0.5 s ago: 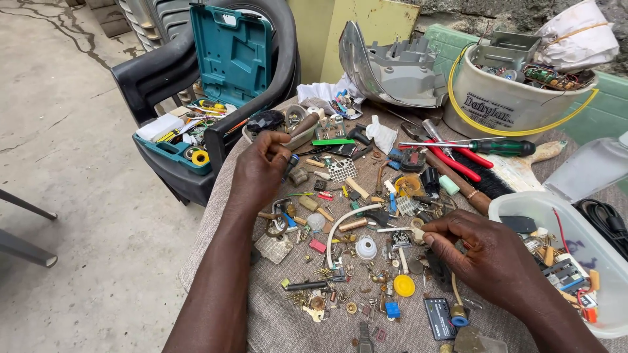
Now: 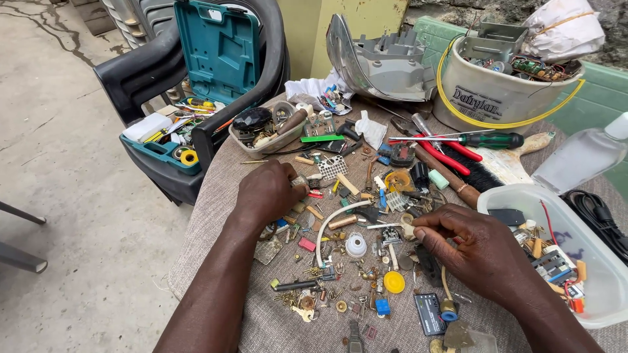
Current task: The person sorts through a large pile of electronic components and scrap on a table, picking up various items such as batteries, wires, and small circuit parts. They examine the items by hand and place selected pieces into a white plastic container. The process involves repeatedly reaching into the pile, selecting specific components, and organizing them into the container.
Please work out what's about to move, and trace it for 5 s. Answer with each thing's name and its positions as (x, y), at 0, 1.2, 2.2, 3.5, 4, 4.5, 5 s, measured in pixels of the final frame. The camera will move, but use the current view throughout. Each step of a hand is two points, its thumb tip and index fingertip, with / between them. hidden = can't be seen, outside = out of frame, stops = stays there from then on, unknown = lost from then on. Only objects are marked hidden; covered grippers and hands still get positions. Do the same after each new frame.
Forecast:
black push-fit connector with blue ends: (298, 183) (365, 199) (377, 216) (398, 235) (542, 204) (510, 219) (510, 219)
short metal pipe coupling: (409, 229) (443, 213) (422, 225) hidden (427, 226) stops
dark grey disc: hidden (240, 255) (240, 255) (240, 255) (240, 255) (239, 256) (263, 258)
left hand: (307, 188)/(292, 179) (393, 213)/(392, 188) (410, 220)/(399, 216) (404, 206)/(395, 203) (284, 144)/(289, 141) (240, 252)/(250, 234) (263, 263)/(273, 222)
right hand: (421, 232)/(416, 229) (433, 234)/(422, 208) (420, 237)/(399, 211) (373, 259)/(392, 200) (520, 210)/(542, 183) (362, 268)/(351, 252) (399, 240)/(387, 230)

